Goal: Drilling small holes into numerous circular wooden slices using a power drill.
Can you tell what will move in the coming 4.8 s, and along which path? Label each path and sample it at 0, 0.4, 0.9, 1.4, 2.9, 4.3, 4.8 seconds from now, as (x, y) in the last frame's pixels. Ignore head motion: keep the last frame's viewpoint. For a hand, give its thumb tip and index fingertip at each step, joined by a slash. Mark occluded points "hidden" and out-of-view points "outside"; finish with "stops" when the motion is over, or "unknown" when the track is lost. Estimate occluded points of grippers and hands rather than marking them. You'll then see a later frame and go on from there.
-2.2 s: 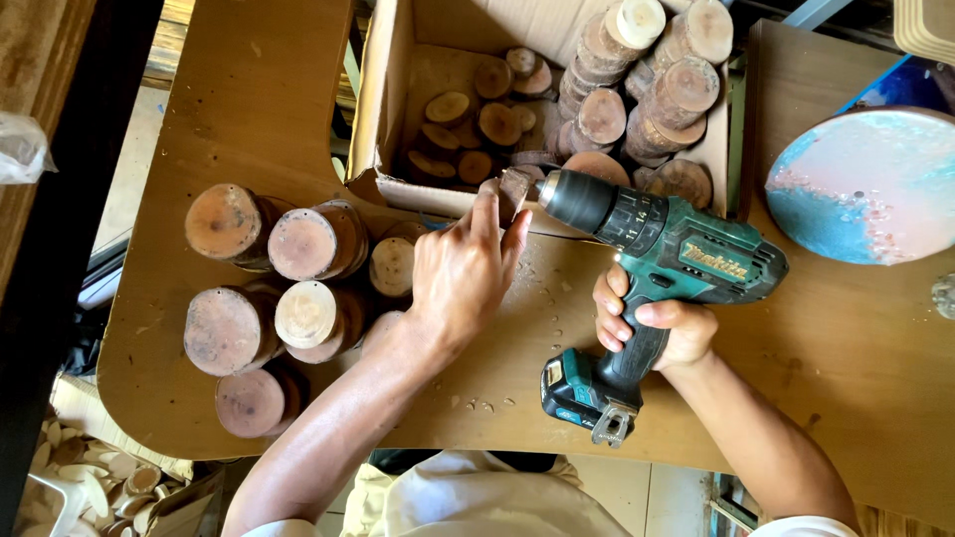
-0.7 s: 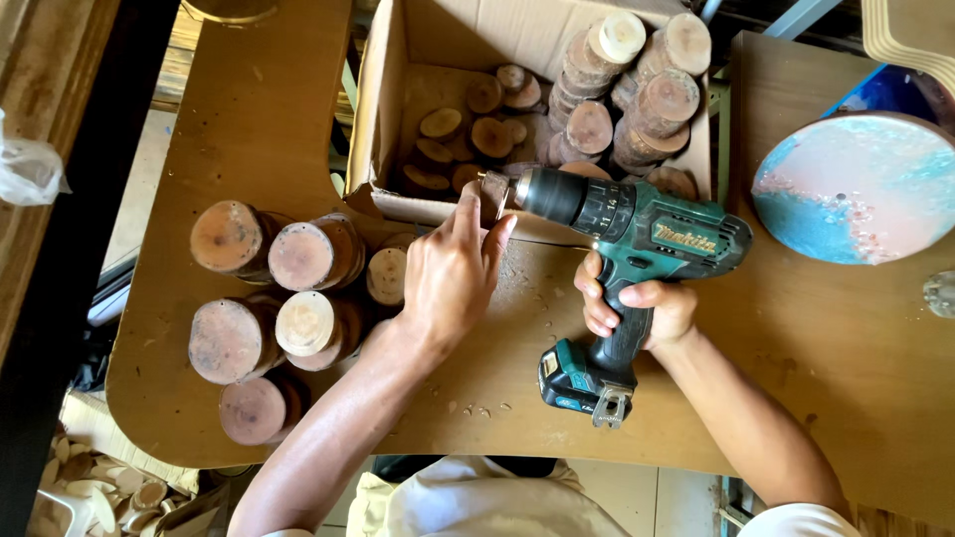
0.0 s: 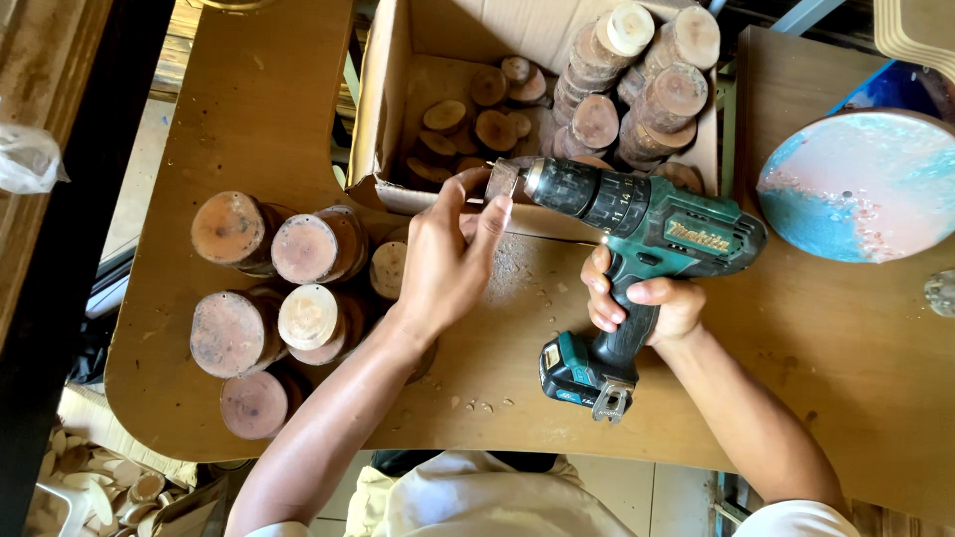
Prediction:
thick round pinkish wood slice: (501, 183) (498, 184) (498, 186) (498, 185) (492, 184) (499, 189) (474, 179)
left hand: (507, 207)/(488, 176) (496, 201)/(489, 169) (497, 202)/(490, 166) (496, 201)/(489, 162) (489, 199)/(482, 163) (497, 206)/(488, 170) (459, 181)/(473, 158)
right hand: (636, 300)/(598, 266) (638, 300)/(599, 268) (640, 286)/(600, 264) (640, 285)/(601, 265) (645, 291)/(614, 270) (642, 290)/(610, 271) (652, 289)/(613, 263)

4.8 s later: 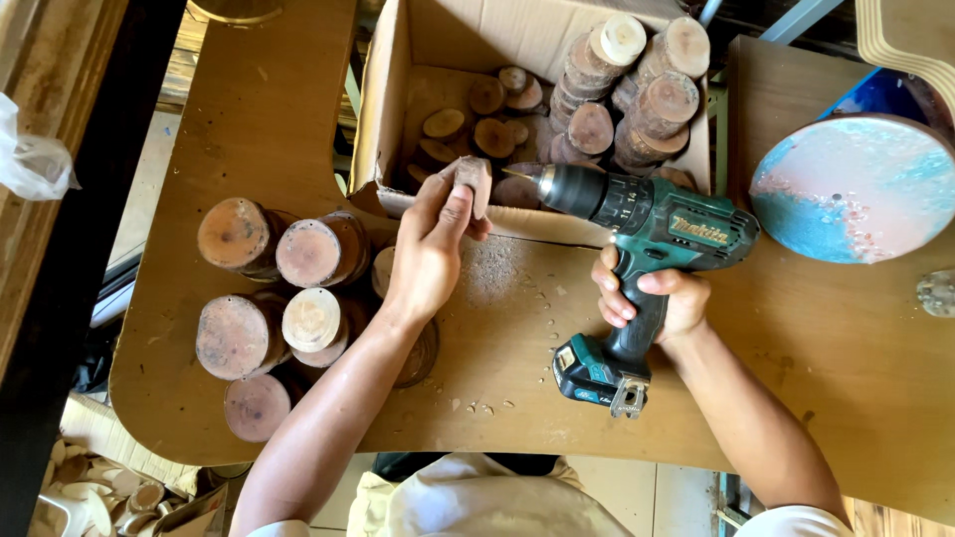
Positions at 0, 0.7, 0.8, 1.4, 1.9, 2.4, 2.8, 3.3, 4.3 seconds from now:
green cordless power drill: (658, 236) (660, 235) (660, 233) (659, 233) (656, 233) (638, 243) (592, 273) stops
thick round pinkish wood slice: (472, 185) (502, 203) (506, 205) (339, 317) (228, 419) (242, 420) stops
left hand: (457, 186)/(471, 164) (496, 215)/(507, 188) (501, 219)/(511, 190) (354, 376)/(284, 273) (240, 448)/(183, 405) (276, 450)/(174, 413) (250, 301)/(223, 241) (457, 143)/(430, 125) (454, 129)/(458, 108)
right hand: (647, 290)/(609, 265) (654, 285)/(614, 256) (655, 285)/(613, 257) (655, 280)/(622, 258) (652, 282)/(619, 261) (639, 289)/(607, 271) (605, 324)/(564, 320) stops

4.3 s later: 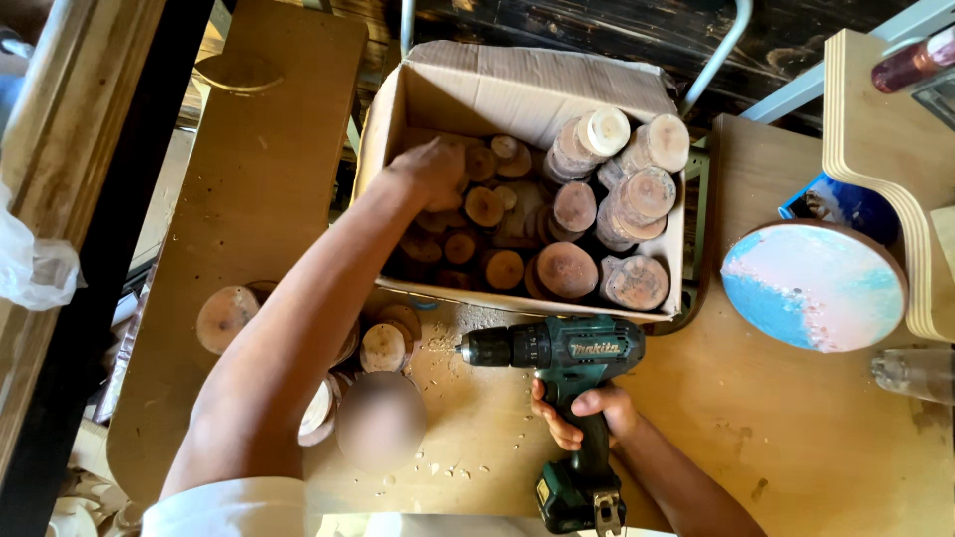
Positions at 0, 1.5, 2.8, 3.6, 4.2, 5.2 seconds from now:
green cordless power drill: (571, 358) (652, 329) (646, 330) (641, 335) (644, 335) (637, 323)
thin oval tan wood slice: hidden (452, 251) (477, 264) (482, 268) (485, 264) (475, 263)
left hand: (447, 201)/(452, 177) (447, 248)/(473, 224) (484, 267)/(487, 237) (492, 281)/(496, 269) (477, 296)/(480, 241) (483, 276)/(475, 238)
right hand: (580, 409)/(539, 396) (633, 388)/(595, 343) (629, 392)/(590, 347) (621, 392)/(584, 349) (620, 389)/(585, 345) (620, 375)/(583, 342)

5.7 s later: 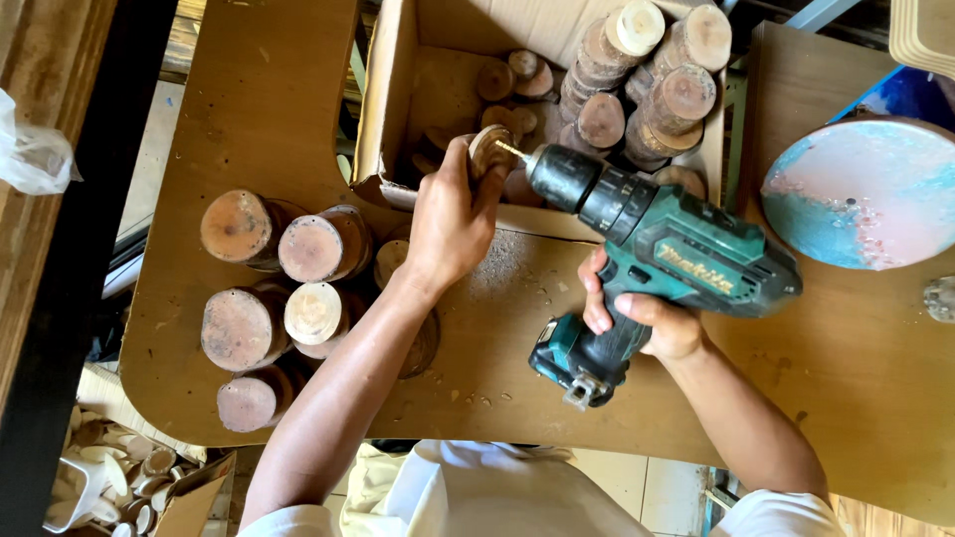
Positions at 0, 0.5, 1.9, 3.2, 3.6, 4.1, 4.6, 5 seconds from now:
green cordless power drill: (661, 257) (661, 257) (663, 215) (670, 209) stops
left hand: (500, 172)/(489, 154) (497, 177)/(487, 168) (495, 169)/(481, 127) (500, 179)/(491, 116) (498, 176)/(492, 114) (487, 184)/(494, 122) stops
right hand: (621, 307)/(593, 264) (622, 304)/(599, 271) (647, 275)/(606, 247) (662, 273)/(616, 243) (661, 272)/(614, 243) (657, 276)/(612, 247) (658, 279)/(617, 253) (658, 277)/(621, 254)

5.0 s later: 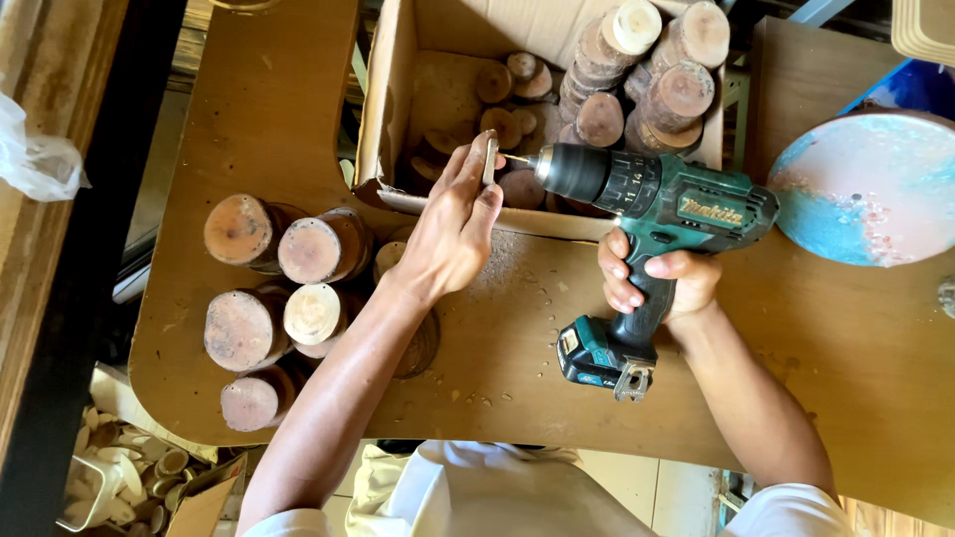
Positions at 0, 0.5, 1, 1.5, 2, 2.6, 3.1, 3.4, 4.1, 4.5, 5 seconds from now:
green cordless power drill: (671, 212) (669, 212) (666, 214) (666, 220) (664, 218) (659, 218) (643, 218) stops
right hand: (656, 276)/(619, 254) (654, 277)/(619, 253) (651, 279)/(617, 257) (647, 283)/(616, 261) (646, 281)/(614, 259) (640, 280)/(609, 258) (625, 277)/(594, 255) (630, 281)/(598, 257) (624, 282)/(593, 257) (633, 281)/(602, 259) (630, 281)/(601, 259)

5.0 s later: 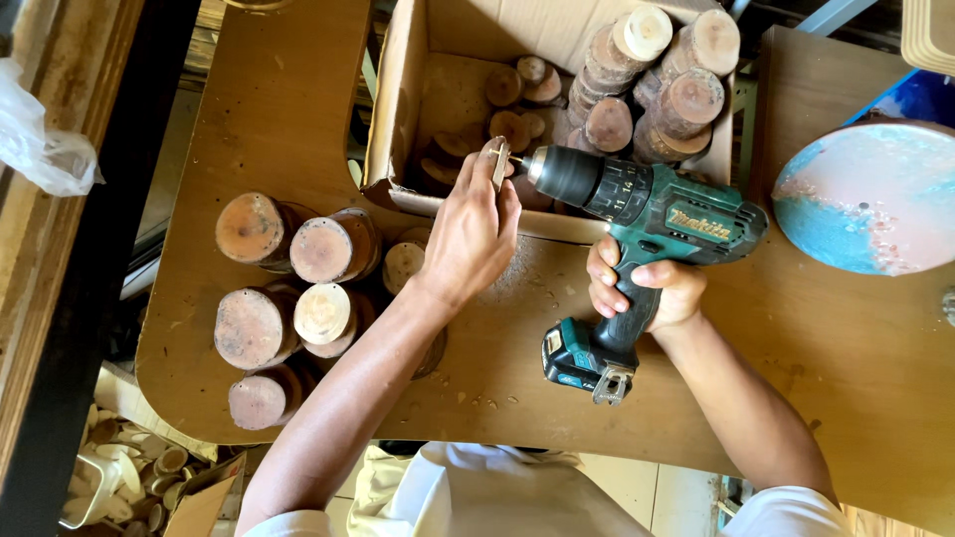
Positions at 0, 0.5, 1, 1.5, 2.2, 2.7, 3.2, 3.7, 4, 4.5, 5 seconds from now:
thin oval tan wood slice: (500, 164) (503, 164) (482, 155) (484, 158) (487, 163) (378, 189) (428, 272) (413, 257) stops
left hand: (506, 184)/(506, 145) (506, 184)/(508, 154) (486, 175)/(482, 135) (482, 163)/(486, 137) (479, 169)/(496, 151) (418, 231)/(366, 117) (441, 309)/(440, 223) (424, 293)/(401, 224) (432, 302)/(402, 237) (438, 307)/(407, 239) (431, 300)/(398, 237)
right hand: (640, 285)/(612, 263) (638, 284)/(608, 262) (649, 291)/(620, 266) (644, 277)/(608, 243) stops

